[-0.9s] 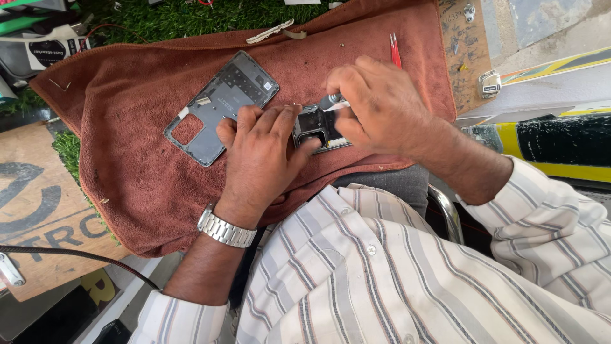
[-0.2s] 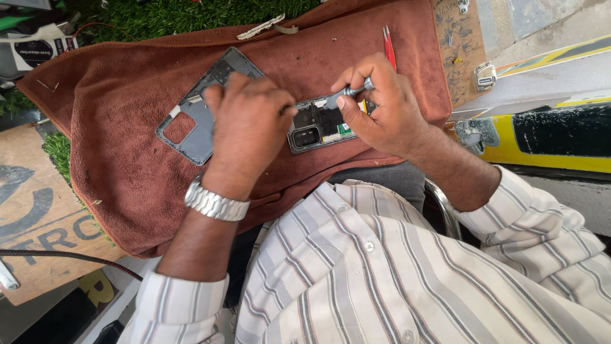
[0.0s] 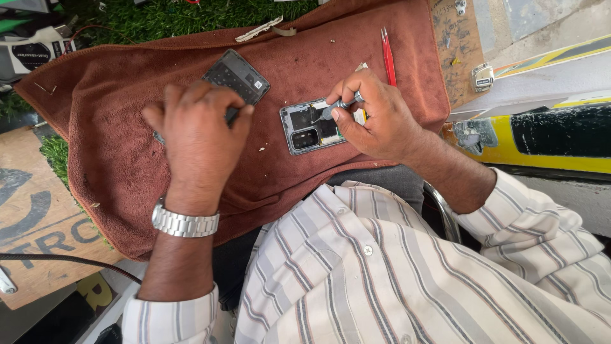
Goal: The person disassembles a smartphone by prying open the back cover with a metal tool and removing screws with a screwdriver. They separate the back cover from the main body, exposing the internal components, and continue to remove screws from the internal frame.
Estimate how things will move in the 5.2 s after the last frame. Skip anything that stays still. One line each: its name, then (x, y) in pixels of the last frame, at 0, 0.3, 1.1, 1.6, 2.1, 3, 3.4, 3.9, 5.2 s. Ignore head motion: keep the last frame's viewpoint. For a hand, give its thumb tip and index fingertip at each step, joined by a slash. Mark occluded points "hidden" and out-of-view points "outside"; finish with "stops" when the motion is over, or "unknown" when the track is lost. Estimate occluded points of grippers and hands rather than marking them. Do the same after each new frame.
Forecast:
small silver precision screwdriver: (341, 104) (335, 107) (349, 103) (332, 129) (331, 128) (331, 127) (317, 122) hidden hidden
left hand: (249, 110)/(235, 107) (226, 108)/(214, 107) (308, 126)/(308, 126) (215, 117)/(211, 116) (245, 126)/(239, 105) (298, 156)/(295, 129) (236, 122)/(234, 116) (216, 115)/(212, 105) (256, 219)/(247, 205)
right hand: (336, 111)/(346, 99) (334, 115)/(343, 103) (347, 109)/(358, 95) (326, 137)/(339, 127) (325, 151)/(309, 149) (346, 143)/(333, 125) (312, 129)/(326, 117) (298, 139)/(298, 129) (271, 216)/(259, 203)

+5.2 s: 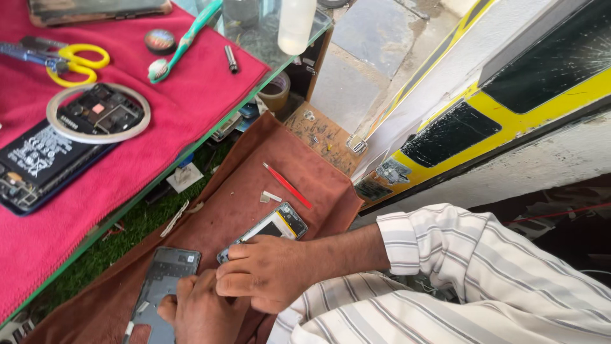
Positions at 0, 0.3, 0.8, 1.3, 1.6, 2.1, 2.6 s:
small silver precision screwdriver: hidden hidden (300, 129) (267, 172) (258, 182) (251, 190) (242, 199)
left hand: (240, 296)/(228, 284) (231, 281)/(222, 282) (252, 170)/(250, 173) (230, 207)/(226, 206) (255, 225)/(232, 201) (259, 221)/(236, 197) (244, 211)/(237, 198)
right hand: (245, 297)/(229, 289) (254, 281)/(237, 278) (298, 134)/(314, 116) (269, 176)/(275, 160) (258, 186)/(262, 175) (239, 206)/(232, 197) (261, 196)/(237, 192)

